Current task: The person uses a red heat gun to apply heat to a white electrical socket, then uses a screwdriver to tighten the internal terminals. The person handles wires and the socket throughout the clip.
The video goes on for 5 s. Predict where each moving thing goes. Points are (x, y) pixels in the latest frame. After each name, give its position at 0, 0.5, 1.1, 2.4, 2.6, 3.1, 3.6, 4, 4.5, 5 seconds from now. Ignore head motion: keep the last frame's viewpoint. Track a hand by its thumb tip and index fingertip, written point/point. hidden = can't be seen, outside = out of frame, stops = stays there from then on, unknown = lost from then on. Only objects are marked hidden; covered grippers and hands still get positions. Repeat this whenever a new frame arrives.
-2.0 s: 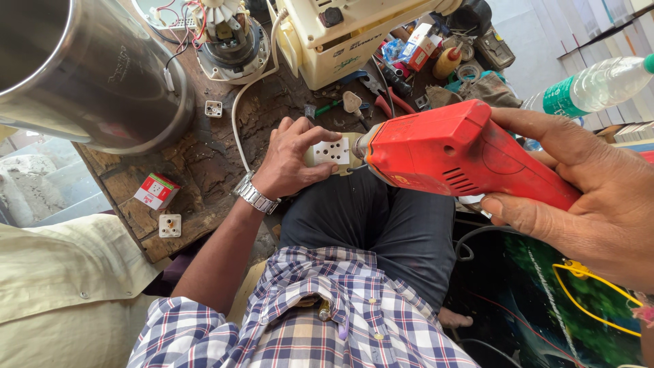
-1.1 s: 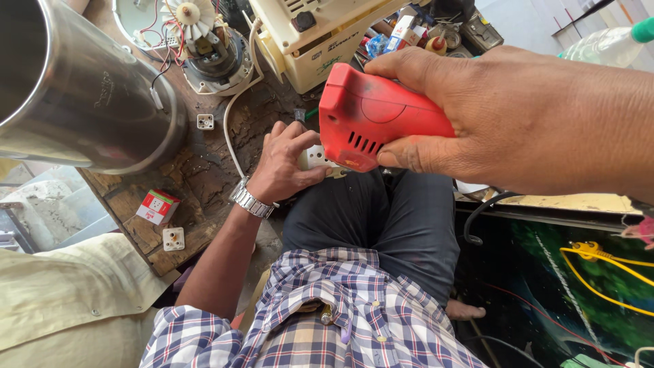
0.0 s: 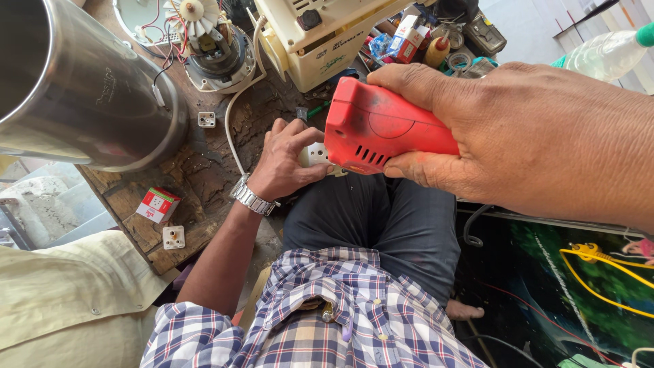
red electric drill: (382, 125) (381, 126) (380, 125) (389, 131) (382, 134) (403, 126) outside (508, 89) (474, 100) (467, 105)
right hand: (392, 173)/(381, 74) (397, 174)/(389, 78) (399, 172)/(388, 75) (405, 176)/(398, 82) (391, 179)/(382, 84) (442, 174)/(431, 85) (608, 222)/outside (471, 149)/(485, 98) (457, 143)/(448, 104) (375, 117)/(371, 108)

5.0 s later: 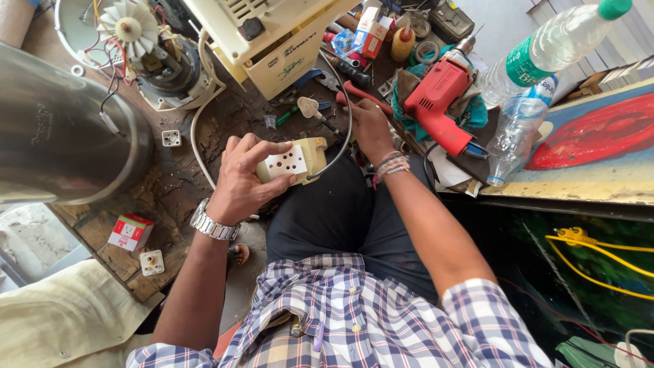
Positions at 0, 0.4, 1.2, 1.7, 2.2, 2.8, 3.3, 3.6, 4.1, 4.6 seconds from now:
right hand: (348, 115)/(343, 106) (334, 109)/(335, 107) (309, 157)/(309, 150) (304, 161)/(305, 153) (306, 152)/(305, 147) (305, 155)/(311, 151) (303, 147)/(304, 144) (301, 148)/(306, 144) (332, 212)/(326, 219) (320, 193)/(312, 180)

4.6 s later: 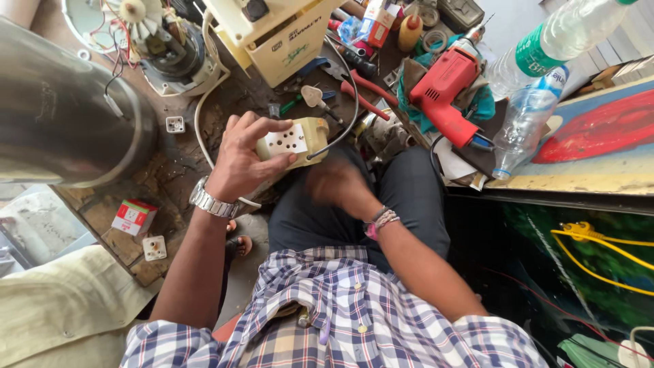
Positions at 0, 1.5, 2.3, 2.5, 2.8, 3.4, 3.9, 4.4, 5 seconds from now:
black-handled screwdriver: hidden (503, 12) (361, 98) (359, 97) (358, 100) (356, 100) (348, 105) (301, 115) (299, 105)
right hand: (323, 184)/(316, 170) (522, 13)/outside (356, 112)/(389, 46) (353, 108)/(384, 45) (353, 112)/(381, 48) (349, 111)/(376, 46) (332, 117)/(354, 52) (294, 138)/(268, 72) (294, 131)/(255, 53)

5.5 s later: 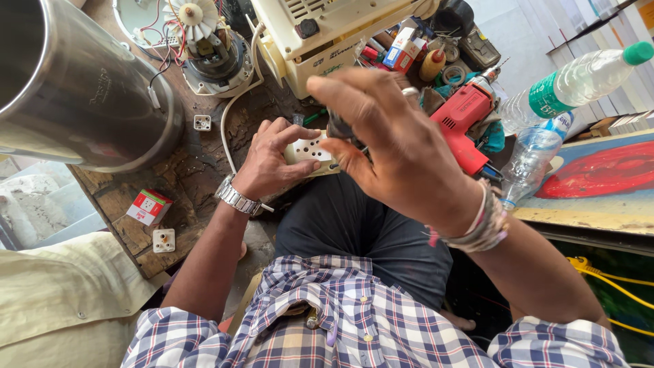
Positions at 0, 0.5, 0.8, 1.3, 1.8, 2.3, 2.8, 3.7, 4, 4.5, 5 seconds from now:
black-handled screwdriver: (340, 126) (345, 119) (347, 120) (356, 118) (372, 120) (388, 121) (374, 121) (365, 124) (337, 174) (369, 127) (364, 132)
right hand: (322, 149)/(323, 80) (327, 148)/(333, 67) (326, 150)/(330, 78) (343, 135)/(339, 83) (334, 152)/(333, 92) (402, 127)/(408, 88) (398, 121)/(380, 90) (373, 147)/(342, 137) (348, 209)/(318, 182) (403, 128)/(376, 101) (393, 136)/(363, 109)

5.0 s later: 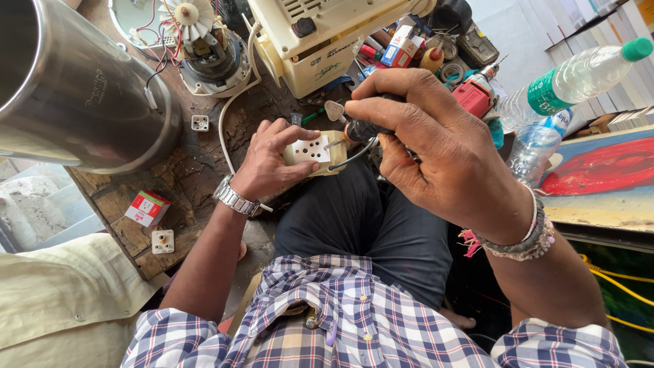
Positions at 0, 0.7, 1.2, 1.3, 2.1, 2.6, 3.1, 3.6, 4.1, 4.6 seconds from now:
black-handled screwdriver: (360, 130) (371, 122) (379, 116) (377, 117) (372, 115) (372, 115) (359, 115) (350, 124) (355, 115) (354, 128)
right hand: (389, 134)/(358, 106) (340, 151)/(323, 120) (362, 136)/(391, 78) (359, 147)/(394, 78) (347, 146)/(382, 73) (349, 142)/(386, 71) (345, 137)/(347, 73) (340, 148)/(343, 80) (333, 153)/(343, 84) (338, 149)/(347, 82)

